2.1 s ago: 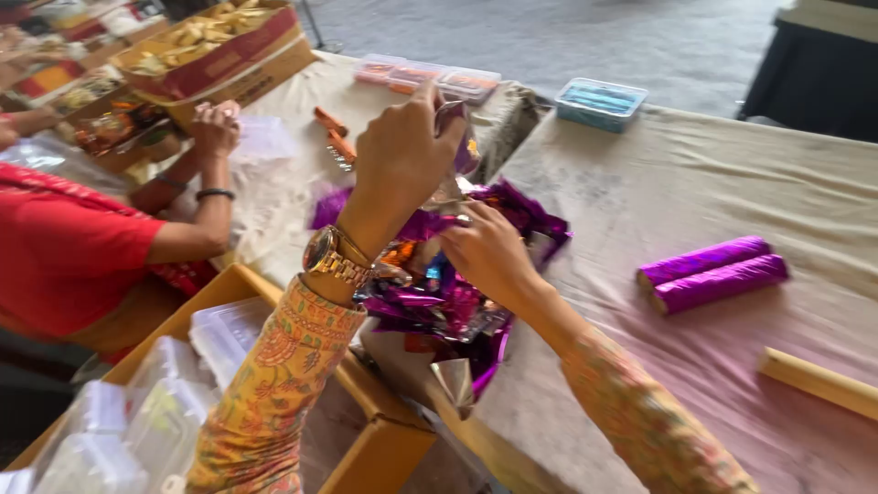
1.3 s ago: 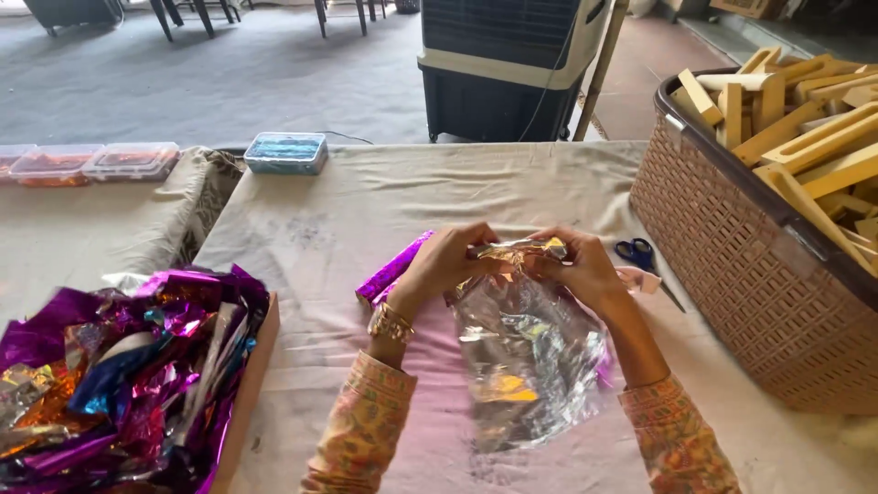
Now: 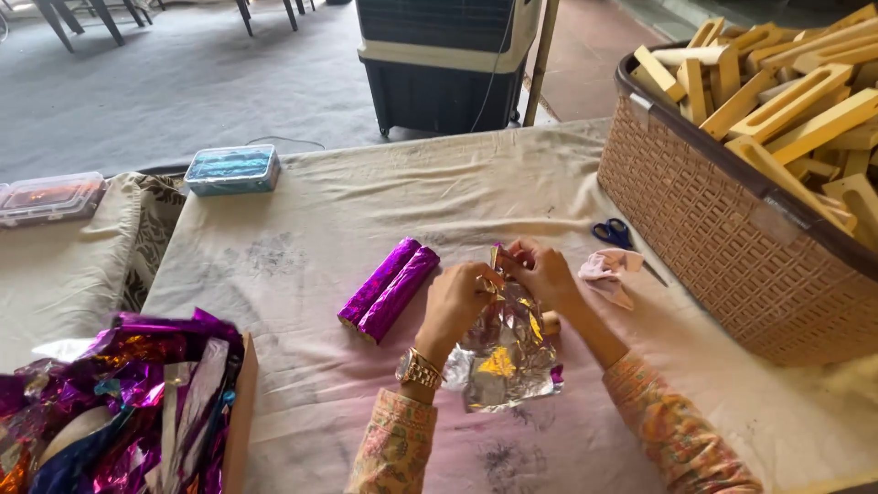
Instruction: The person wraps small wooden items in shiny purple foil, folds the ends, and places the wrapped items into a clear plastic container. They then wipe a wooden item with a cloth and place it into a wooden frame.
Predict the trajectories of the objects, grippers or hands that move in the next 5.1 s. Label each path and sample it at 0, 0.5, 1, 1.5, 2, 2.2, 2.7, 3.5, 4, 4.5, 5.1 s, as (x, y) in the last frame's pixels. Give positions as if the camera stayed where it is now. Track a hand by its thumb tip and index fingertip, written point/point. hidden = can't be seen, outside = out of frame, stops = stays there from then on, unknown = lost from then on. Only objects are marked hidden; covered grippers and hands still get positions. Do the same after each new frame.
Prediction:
purple and silver foil sheet: (508, 343) (471, 323) (478, 322) (507, 348) (507, 305) (537, 308) (541, 327) (490, 320) (517, 340) (524, 326) (518, 331)
wooden block: (547, 324) (540, 323) (533, 322) (502, 327) (502, 358) (502, 354) (502, 352) (501, 350) (502, 348) (503, 347) (517, 342)
left hand: (493, 296)/(497, 280) (459, 281)/(462, 262) (456, 281)/(463, 267) (484, 304)/(488, 279) (492, 299)/(496, 265) (506, 286)/(521, 257) (498, 364)/(497, 356) (467, 337)/(448, 325) (479, 366)/(480, 346) (492, 355)/(494, 332) (492, 356)/(490, 339)
right hand: (499, 261)/(507, 258) (520, 339)/(496, 307) (550, 332)/(539, 311) (524, 341)/(508, 309) (526, 367)/(509, 337) (517, 371)/(499, 340) (547, 351)/(534, 331) (545, 353)/(540, 333) (563, 342)/(557, 321) (545, 312)/(539, 267) (568, 373)/(559, 361)

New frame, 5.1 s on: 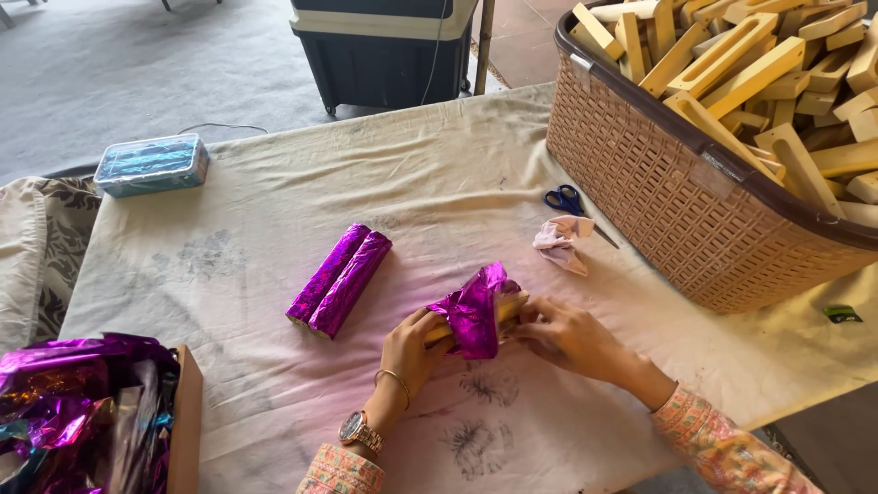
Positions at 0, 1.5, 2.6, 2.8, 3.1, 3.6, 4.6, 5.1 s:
purple and silver foil sheet: (475, 310) (486, 322) (493, 306) (485, 310) (490, 303) (470, 303) (469, 296) (463, 300)
left hand: (451, 339)/(448, 321) (441, 346)/(441, 332) (449, 326)/(446, 320) (450, 337)/(438, 313) (462, 340)/(451, 333) (437, 323)/(438, 312) (451, 321)/(418, 322) (439, 329)/(415, 313)
right hand: (526, 347)/(517, 336) (514, 322)/(513, 313) (501, 299)/(502, 292) (501, 300)/(499, 294) (503, 297)/(504, 288) (493, 314)/(493, 298) (493, 320)/(485, 299) (496, 309)/(500, 288)

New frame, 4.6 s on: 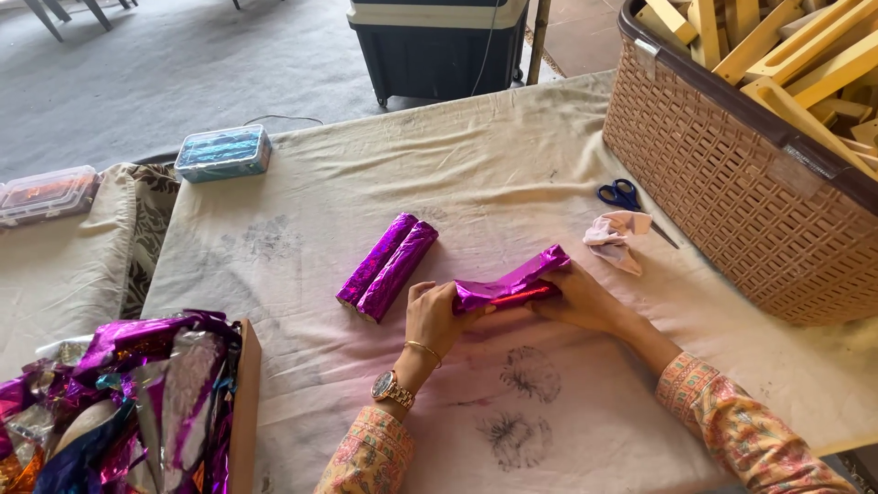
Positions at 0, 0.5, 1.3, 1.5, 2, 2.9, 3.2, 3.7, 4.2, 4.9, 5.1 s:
left hand: (491, 308)/(458, 307) (479, 315)/(455, 298) (455, 300)/(447, 296) (450, 296)/(434, 278) (459, 299)/(474, 286) (469, 300)/(478, 293) (471, 300)/(477, 292) (493, 310)/(494, 288) (487, 306)/(491, 295) (484, 315)/(495, 289) (488, 312)/(493, 288)
right hand: (534, 309)/(527, 287) (538, 298)/(543, 278) (545, 289)/(559, 247) (546, 288)/(551, 245) (547, 289)/(538, 269) (551, 291)/(538, 258) (540, 300)/(530, 269) (540, 295)/(524, 279) (530, 302)/(521, 281) (535, 300)/(521, 284) (528, 306)/(520, 285)

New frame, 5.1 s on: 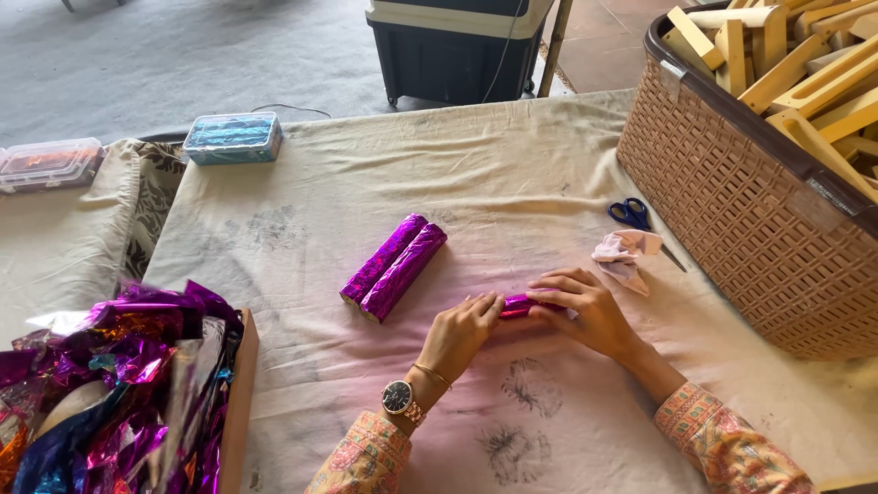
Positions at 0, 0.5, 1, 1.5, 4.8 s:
purple and silver foil sheet: (513, 306) (513, 307) (436, 273) (431, 269) hidden
pale pink cloth: (624, 257) (624, 257) (624, 257) (624, 257) (555, 291)
left hand: (494, 318)/(500, 293) (487, 317)/(488, 298) (440, 291)/(423, 288) (428, 281)/(413, 265) (556, 451)/(579, 472)
right hand: (535, 314)/(529, 293) (538, 315)/(530, 292) (543, 296)/(542, 284) (544, 299)/(539, 288) (561, 293)/(550, 279)

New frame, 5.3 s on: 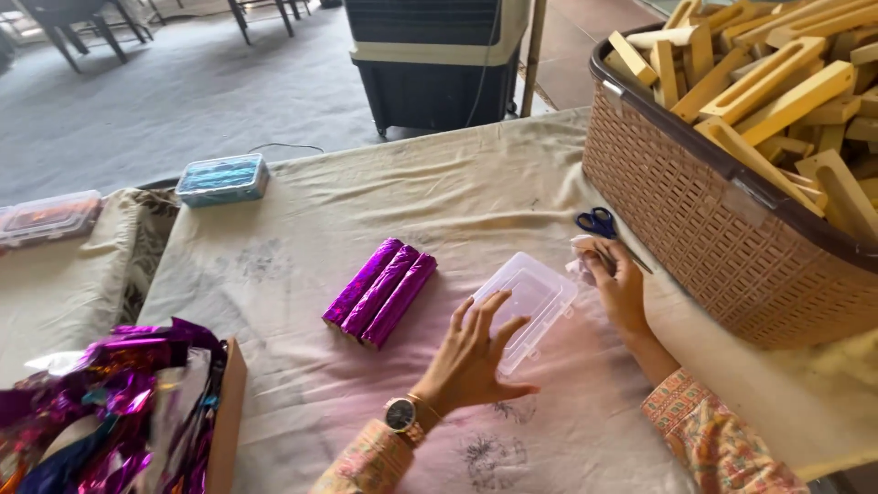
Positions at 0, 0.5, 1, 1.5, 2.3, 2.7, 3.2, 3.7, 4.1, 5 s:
pale pink cloth: (586, 258) (583, 265) (526, 302) (485, 304) (538, 332) hidden hidden hidden hidden hidden
clear plastic container with hinged lid: (519, 312) (518, 309) (494, 292) (504, 296) stops
left hand: (535, 389)/(531, 319) (509, 289)/(469, 246) (504, 337)/(466, 269) (512, 364)/(462, 271) (508, 365)/(464, 273) (506, 364)/(462, 273) (507, 364)/(465, 275) (509, 365)/(469, 280) stops
right hand: (588, 254)/(584, 245) (571, 272)/(581, 260) (536, 311)/(534, 301) (492, 312)/(487, 309) (540, 321)/(542, 321) (511, 311)/(506, 303) (516, 326)/(508, 320) (516, 310)/(513, 308) (486, 341)/(479, 334) (531, 308)/(535, 310)

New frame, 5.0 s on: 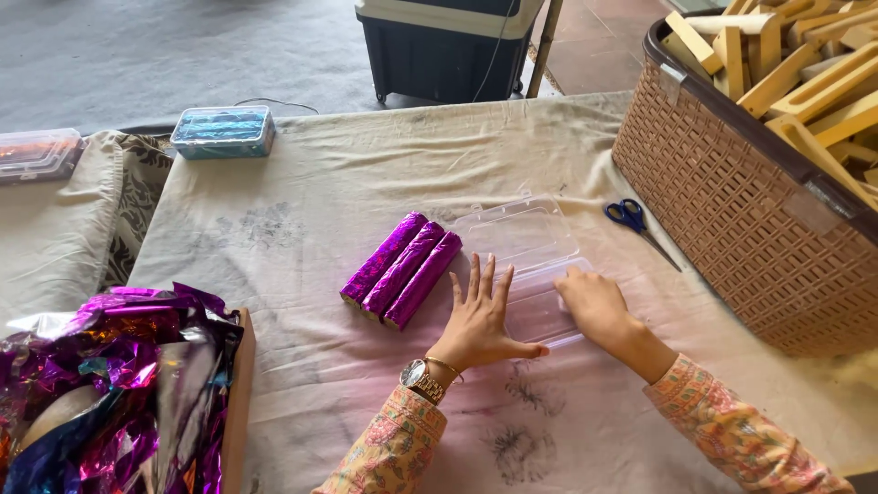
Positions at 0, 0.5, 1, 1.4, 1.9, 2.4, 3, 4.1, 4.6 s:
pale pink cloth: hidden hidden hidden hidden hidden (574, 324) hidden hidden (521, 324)
right hand: (565, 296)/(568, 299) (523, 309)/(518, 308) (523, 313)/(515, 307) (573, 320)/(576, 320) (524, 326)/(506, 313) (585, 319)/(579, 315) (557, 287)/(556, 289) (556, 290)/(561, 287) (536, 341)/(532, 338)

